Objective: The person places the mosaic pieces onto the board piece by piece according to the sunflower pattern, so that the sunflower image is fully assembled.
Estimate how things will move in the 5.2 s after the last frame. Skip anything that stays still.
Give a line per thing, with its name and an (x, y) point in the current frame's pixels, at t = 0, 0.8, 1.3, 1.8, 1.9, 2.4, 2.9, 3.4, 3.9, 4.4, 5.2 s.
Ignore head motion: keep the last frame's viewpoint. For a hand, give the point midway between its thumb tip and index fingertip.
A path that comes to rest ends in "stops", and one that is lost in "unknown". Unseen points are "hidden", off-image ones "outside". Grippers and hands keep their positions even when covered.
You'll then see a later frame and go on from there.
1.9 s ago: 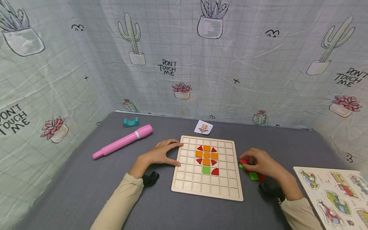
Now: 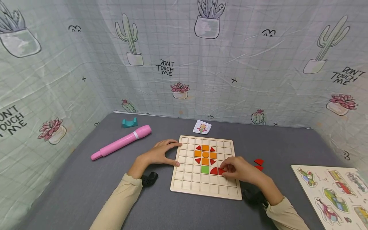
red quarter-circle mosaic piece: (248, 167) (248, 167) (247, 168) (247, 167) (247, 167) (249, 166) (246, 166) (233, 167) (216, 169) (202, 169) (196, 169)
right hand: (221, 173) (240, 164) (244, 170) (242, 169) (241, 169) (245, 170) (243, 169) (230, 171) (213, 173) (199, 173) (195, 172)

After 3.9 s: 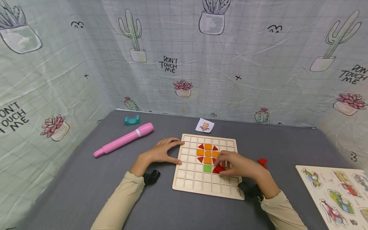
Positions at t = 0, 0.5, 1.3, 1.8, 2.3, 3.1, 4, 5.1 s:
red quarter-circle mosaic piece: (219, 168) (205, 168) (198, 168) stops
red quarter-circle mosaic piece: (262, 161) (262, 161) (262, 161) (262, 161) (262, 161) hidden (260, 159) (251, 159)
right hand: (216, 172) (202, 172) (198, 171) (198, 171) (213, 166) (246, 160) (258, 162) (249, 162)

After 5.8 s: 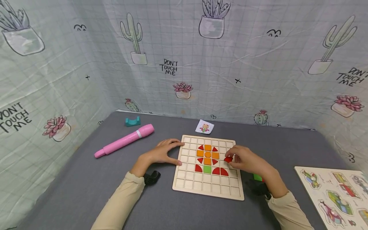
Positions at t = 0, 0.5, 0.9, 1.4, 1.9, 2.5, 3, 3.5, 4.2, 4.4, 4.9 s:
red quarter-circle mosaic piece: (228, 160) (211, 162) (198, 165) (191, 167) stops
right hand: (226, 163) (208, 165) (197, 168) (189, 170) (190, 169) (189, 170) (189, 170) (193, 169) (219, 168) (228, 167) (239, 166)

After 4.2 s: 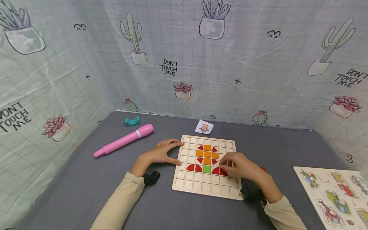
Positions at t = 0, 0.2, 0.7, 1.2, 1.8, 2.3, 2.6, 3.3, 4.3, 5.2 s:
green square mosaic piece: (242, 164) (242, 164) (242, 164) (242, 164) (243, 165) (233, 167) (225, 172) (211, 181) (206, 178) (207, 178)
right hand: (219, 168) (227, 167) (238, 166) (239, 167) (239, 167) (229, 170) (221, 175) (210, 184) (204, 182) (225, 170)

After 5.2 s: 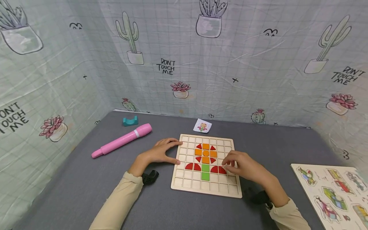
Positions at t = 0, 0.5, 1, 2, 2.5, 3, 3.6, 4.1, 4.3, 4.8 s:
red quarter-circle mosaic piece: hidden hidden (256, 167) (254, 166) (252, 165) (250, 163) (240, 162) (227, 169) (222, 172) (218, 178)
right hand: (223, 168) (242, 162) (253, 166) (253, 167) (251, 166) (249, 165) (238, 165) (224, 172) (219, 176) (215, 181)

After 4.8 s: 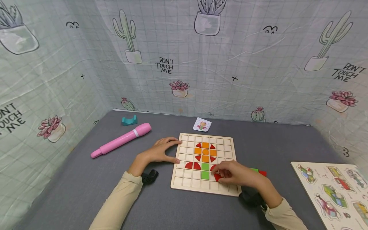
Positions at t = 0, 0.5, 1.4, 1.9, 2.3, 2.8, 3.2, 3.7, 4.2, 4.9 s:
red quarter-circle mosaic piece: (263, 173) (263, 173) (263, 173) (263, 173) (263, 173) (263, 173) (263, 173) (262, 173) (258, 170) (254, 166)
green square mosaic piece: (255, 171) (255, 171) (255, 171) (255, 171) (255, 171) (255, 171) (255, 171) (255, 171) (251, 170) (247, 168)
right hand: (215, 180) (215, 180) (212, 180) (211, 178) (216, 176) (232, 169) (246, 167) (257, 175) (255, 173) (252, 169)

